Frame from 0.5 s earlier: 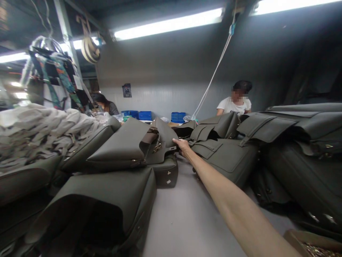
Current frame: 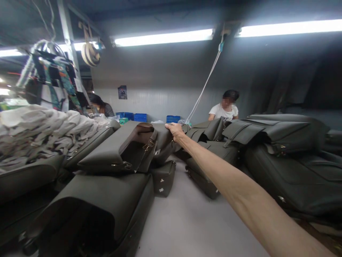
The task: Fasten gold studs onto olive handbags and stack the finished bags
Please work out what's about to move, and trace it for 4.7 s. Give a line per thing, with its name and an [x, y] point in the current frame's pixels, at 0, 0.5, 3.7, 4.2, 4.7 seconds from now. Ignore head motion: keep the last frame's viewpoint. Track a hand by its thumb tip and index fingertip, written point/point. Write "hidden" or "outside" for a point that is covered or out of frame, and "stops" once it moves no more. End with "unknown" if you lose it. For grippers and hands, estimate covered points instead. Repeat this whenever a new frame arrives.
olive handbag: [163, 143] [200, 119] hidden hidden [209, 208]
right hand: [166, 121]/[167, 122] [221, 50]/[218, 68] unknown

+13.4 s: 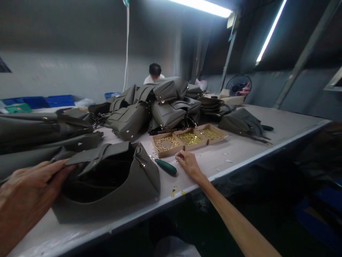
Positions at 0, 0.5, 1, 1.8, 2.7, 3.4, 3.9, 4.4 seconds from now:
olive handbag: hidden [102, 182] [101, 179] [102, 177] [97, 177] [105, 170] [115, 174] [119, 172]
olive zippered inner pouch: hidden [99, 178] [101, 172] [100, 171] [79, 181] [77, 188] [74, 192] [79, 190]
right hand: [176, 157]/[177, 159] [173, 163]/[176, 162] [174, 161]/[176, 160] [178, 160]/[177, 163] [61, 154]/[65, 157] [62, 155]/[72, 157] [74, 164]/[74, 167] [68, 159]/[69, 164]

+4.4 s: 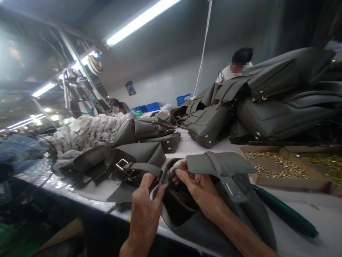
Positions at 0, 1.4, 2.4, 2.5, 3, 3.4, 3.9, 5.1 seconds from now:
olive handbag: [219, 201] [212, 202] [192, 204] [189, 204] [189, 207] [185, 222] [187, 231] [181, 220]
left hand: [164, 181]/[161, 179] [163, 173]/[166, 173] [154, 157]/[156, 153] [159, 151]/[161, 146] [197, 153]/[197, 157] [186, 156]/[195, 181] [205, 180]/[194, 189] [113, 165]/[139, 159]
right hand: [175, 168]/[174, 172] [169, 177]/[175, 180] unknown

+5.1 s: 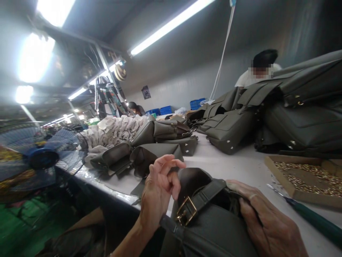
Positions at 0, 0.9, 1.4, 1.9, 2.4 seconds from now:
olive handbag: [214, 221] hidden hidden [213, 213] [208, 242]
left hand: [154, 160]/[173, 157] [146, 163]/[166, 167] [139, 164]/[164, 180] [168, 162]/[183, 176] [220, 196]/[204, 213]

